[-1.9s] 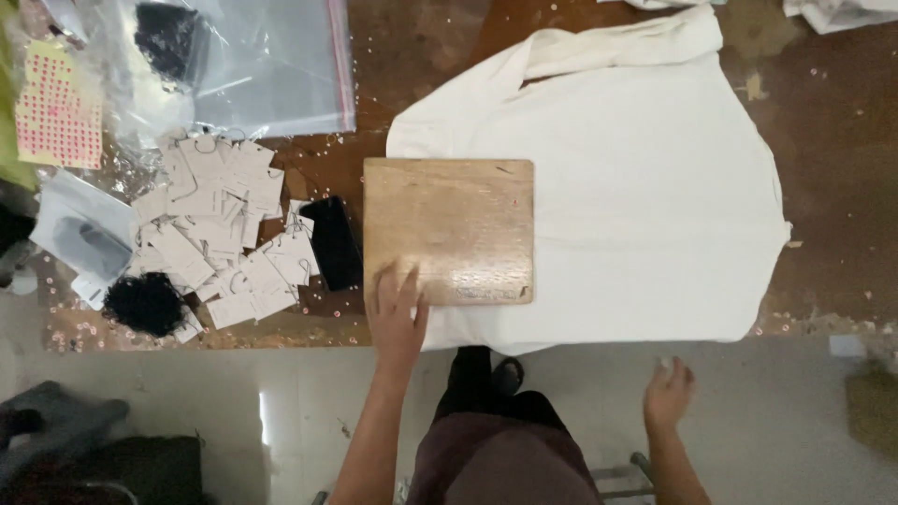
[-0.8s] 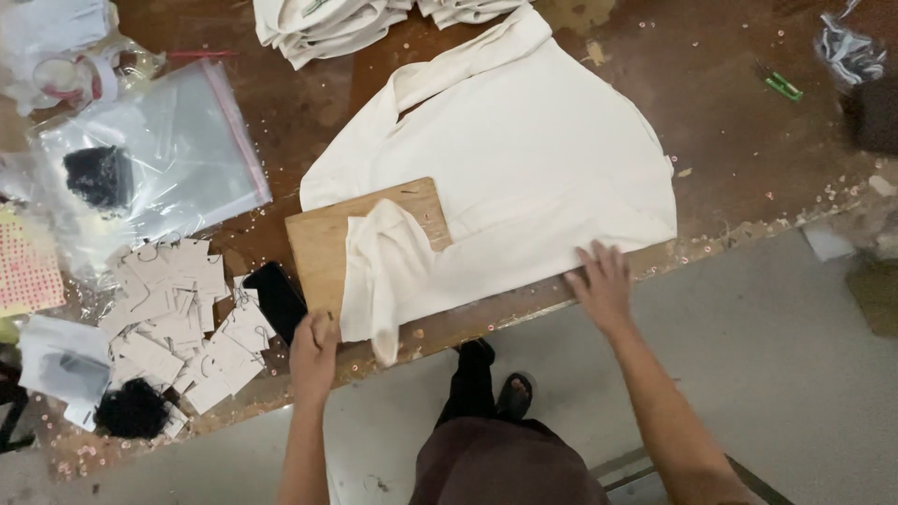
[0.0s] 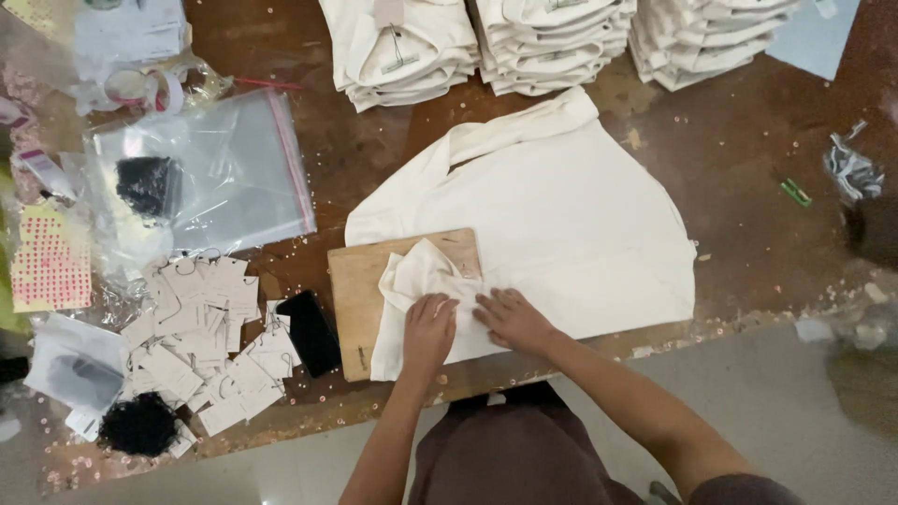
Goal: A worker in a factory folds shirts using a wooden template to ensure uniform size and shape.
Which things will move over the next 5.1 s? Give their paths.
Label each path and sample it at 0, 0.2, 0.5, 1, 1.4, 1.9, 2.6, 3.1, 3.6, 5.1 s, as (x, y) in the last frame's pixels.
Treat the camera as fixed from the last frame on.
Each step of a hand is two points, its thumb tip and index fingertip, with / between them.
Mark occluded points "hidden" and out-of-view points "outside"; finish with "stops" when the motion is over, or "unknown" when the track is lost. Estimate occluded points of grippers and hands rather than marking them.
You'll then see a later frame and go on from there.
cream long-sleeved shirt: (526, 252) (526, 235) (529, 217) (517, 210) (525, 247) (524, 270) (541, 277) (536, 268) (517, 263) (528, 277)
left hand: (451, 312)/(456, 303) (434, 341)/(437, 325) (427, 320)/(422, 301) (394, 194)/(379, 190) (408, 250)/(405, 245) (414, 290)/(408, 274) (417, 304)/(429, 307) (483, 316)/(493, 308) (416, 318)/(403, 301) (698, 304)/(690, 278)
right hand: (488, 329)/(474, 307) (488, 315)/(481, 303) (504, 162)/(498, 159) (603, 155)/(609, 138) (628, 204)/(629, 193) (452, 170)/(477, 157) (493, 392)/(485, 389) (543, 348)/(523, 360) (416, 269)/(412, 241) (652, 224)/(641, 220)

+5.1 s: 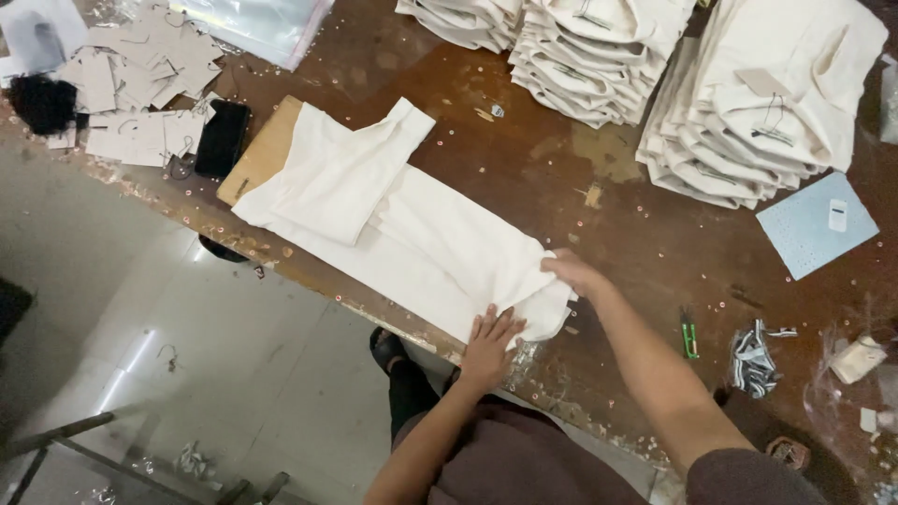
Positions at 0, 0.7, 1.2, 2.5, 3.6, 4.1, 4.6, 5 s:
wooden folding board: (264, 151) (264, 151) (264, 151) hidden (564, 325) (550, 245) stops
cream long-sleeved shirt: (407, 231) (363, 206) (330, 193) (378, 228) (386, 211) (359, 205) (351, 169) (360, 180)
left hand: (512, 346)/(522, 320) (420, 300)/(393, 265) (217, 191)/(221, 199) (320, 266)/(312, 265) (328, 254)/(325, 256) (301, 237)/(302, 241) (228, 115)/(228, 118) (195, 60)/(183, 44)
right hand: (536, 265)/(536, 261) (434, 247)/(429, 240) (261, 160)/(258, 152) (392, 230)/(394, 217) (570, 390)/(569, 392) (385, 202)/(400, 173) (312, 153)/(330, 131) (319, 154)/(335, 132)

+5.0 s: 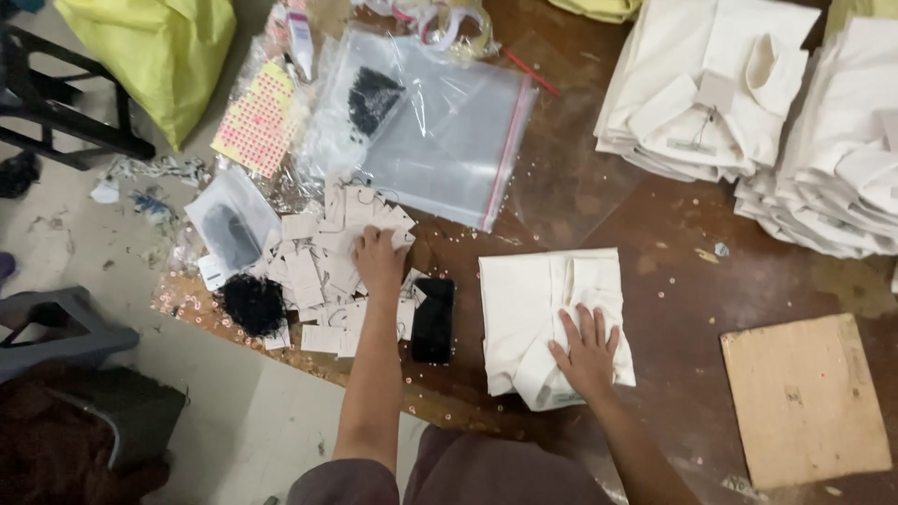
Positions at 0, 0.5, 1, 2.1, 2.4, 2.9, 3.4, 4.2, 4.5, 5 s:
cream long-sleeved shirt: (554, 325) (554, 325) (554, 325) (554, 325) (554, 325) (554, 325) (563, 334) (572, 335) stops
paper hang tag with black string: hidden hidden hidden (606, 422) (594, 435) (610, 458) (624, 477) hidden hidden hidden
left hand: (405, 250)/(393, 237) (511, 342)/(522, 332) (636, 459)/(619, 465) (625, 443)/(606, 442) (604, 444)/(596, 425) (578, 427)/(586, 422) (593, 427)/(595, 428) (607, 433)/(613, 429) (607, 422)/(602, 427) (600, 415)/(598, 392)
right hand: (552, 343)/(562, 313) (590, 370)/(598, 345) (637, 442)/(628, 453) (632, 426)/(627, 433) (758, 457)/(753, 472) (611, 445)/(612, 434) (622, 427)/(614, 434) (601, 434)/(598, 432) (607, 447)/(607, 436) (613, 437)/(608, 426)

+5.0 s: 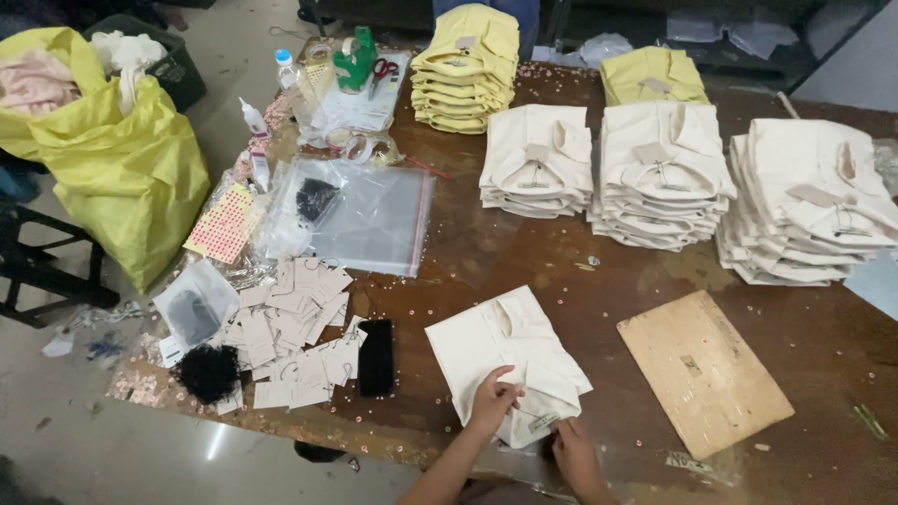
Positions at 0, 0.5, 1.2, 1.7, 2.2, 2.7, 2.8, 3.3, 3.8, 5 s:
cream long-sleeved shirt: (507, 365) (499, 362) (494, 351) (495, 350) (494, 353) (496, 356) (498, 357) (509, 364) (511, 377) (512, 355)
paper hang tag with black string: hidden (552, 468) (514, 455) (514, 457) (515, 455) (515, 456) (518, 458) (534, 457) (533, 494) (505, 370)
left hand: (519, 387)/(517, 374) (520, 415)/(534, 407) (509, 407)/(522, 394) (508, 403)/(520, 388) (506, 399)/(518, 384) (514, 406)/(526, 391) (521, 409)/(531, 394) (529, 417)/(535, 406) (530, 432)/(529, 417) (501, 383)/(462, 384)
right hand: (562, 445)/(554, 434) (554, 465)/(555, 452) (531, 418)/(528, 418) (528, 421)/(528, 421) (531, 418)/(530, 418) (537, 420)/(535, 420) (542, 425)/(540, 422) (536, 459)/(554, 447) (539, 460)/(549, 440) (553, 348)/(571, 345)

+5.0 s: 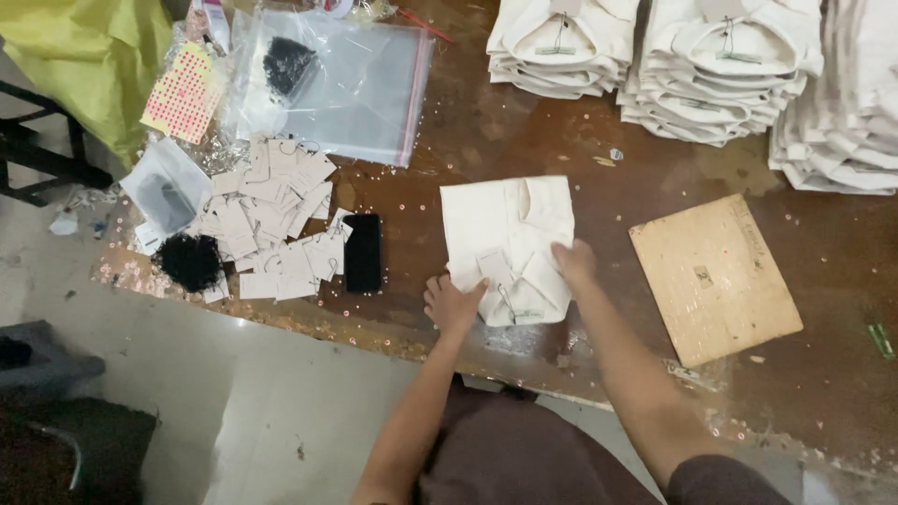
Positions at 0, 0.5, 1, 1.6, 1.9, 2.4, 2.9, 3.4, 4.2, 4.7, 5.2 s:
cream long-sleeved shirt: (508, 250) (517, 236) (500, 205) (550, 196) (556, 287) (589, 16) outside stops
paper hang tag with black string: (494, 267) (493, 232) (492, 199) (557, 219) (562, 308) (595, 40) outside stops
left hand: (487, 281)/(447, 279) (503, 249)/(498, 238) (462, 201)/(455, 175) (497, 220)/(491, 184) (532, 302)/(515, 278) (530, 4)/outside (528, 237)/(532, 217) (619, 408)/(646, 391) outside outside outside
right hand: (551, 245)/(572, 242) (513, 222)/(523, 223) (542, 167)/(527, 172) (617, 182)/(606, 173) (604, 276)/(599, 269) outside (582, 251)/(582, 240) (636, 413)/(643, 389) outside outside outside

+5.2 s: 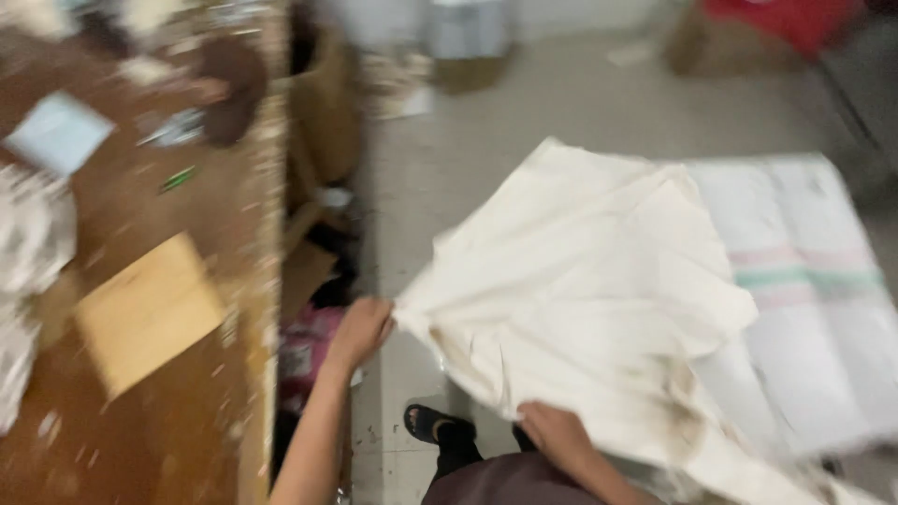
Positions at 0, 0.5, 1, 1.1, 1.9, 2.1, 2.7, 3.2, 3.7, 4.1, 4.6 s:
wooden folding board: (149, 314) (149, 314) (149, 314) (149, 314) (149, 314) (149, 314) hidden hidden (56, 359) outside outside
cream long-sleeved shirt: (582, 302) (275, 466) (264, 330) (226, 312) (118, 470) (132, 450) (108, 407) (128, 410) (117, 447) stops
left hand: (394, 320)/(391, 319) outside (189, 423)/(197, 429) (173, 420)/(184, 429) outside outside (103, 445)/(79, 450) (151, 388)/(122, 385) outside outside outside
right hand: (526, 424)/(521, 413) (389, 428)/(392, 436) (323, 224)/(333, 226) (264, 195)/(273, 203) (114, 491)/(97, 481) (123, 380)/(123, 353) (124, 274)/(127, 258) (92, 266)/(105, 244) outside outside (272, 342)/(265, 323)

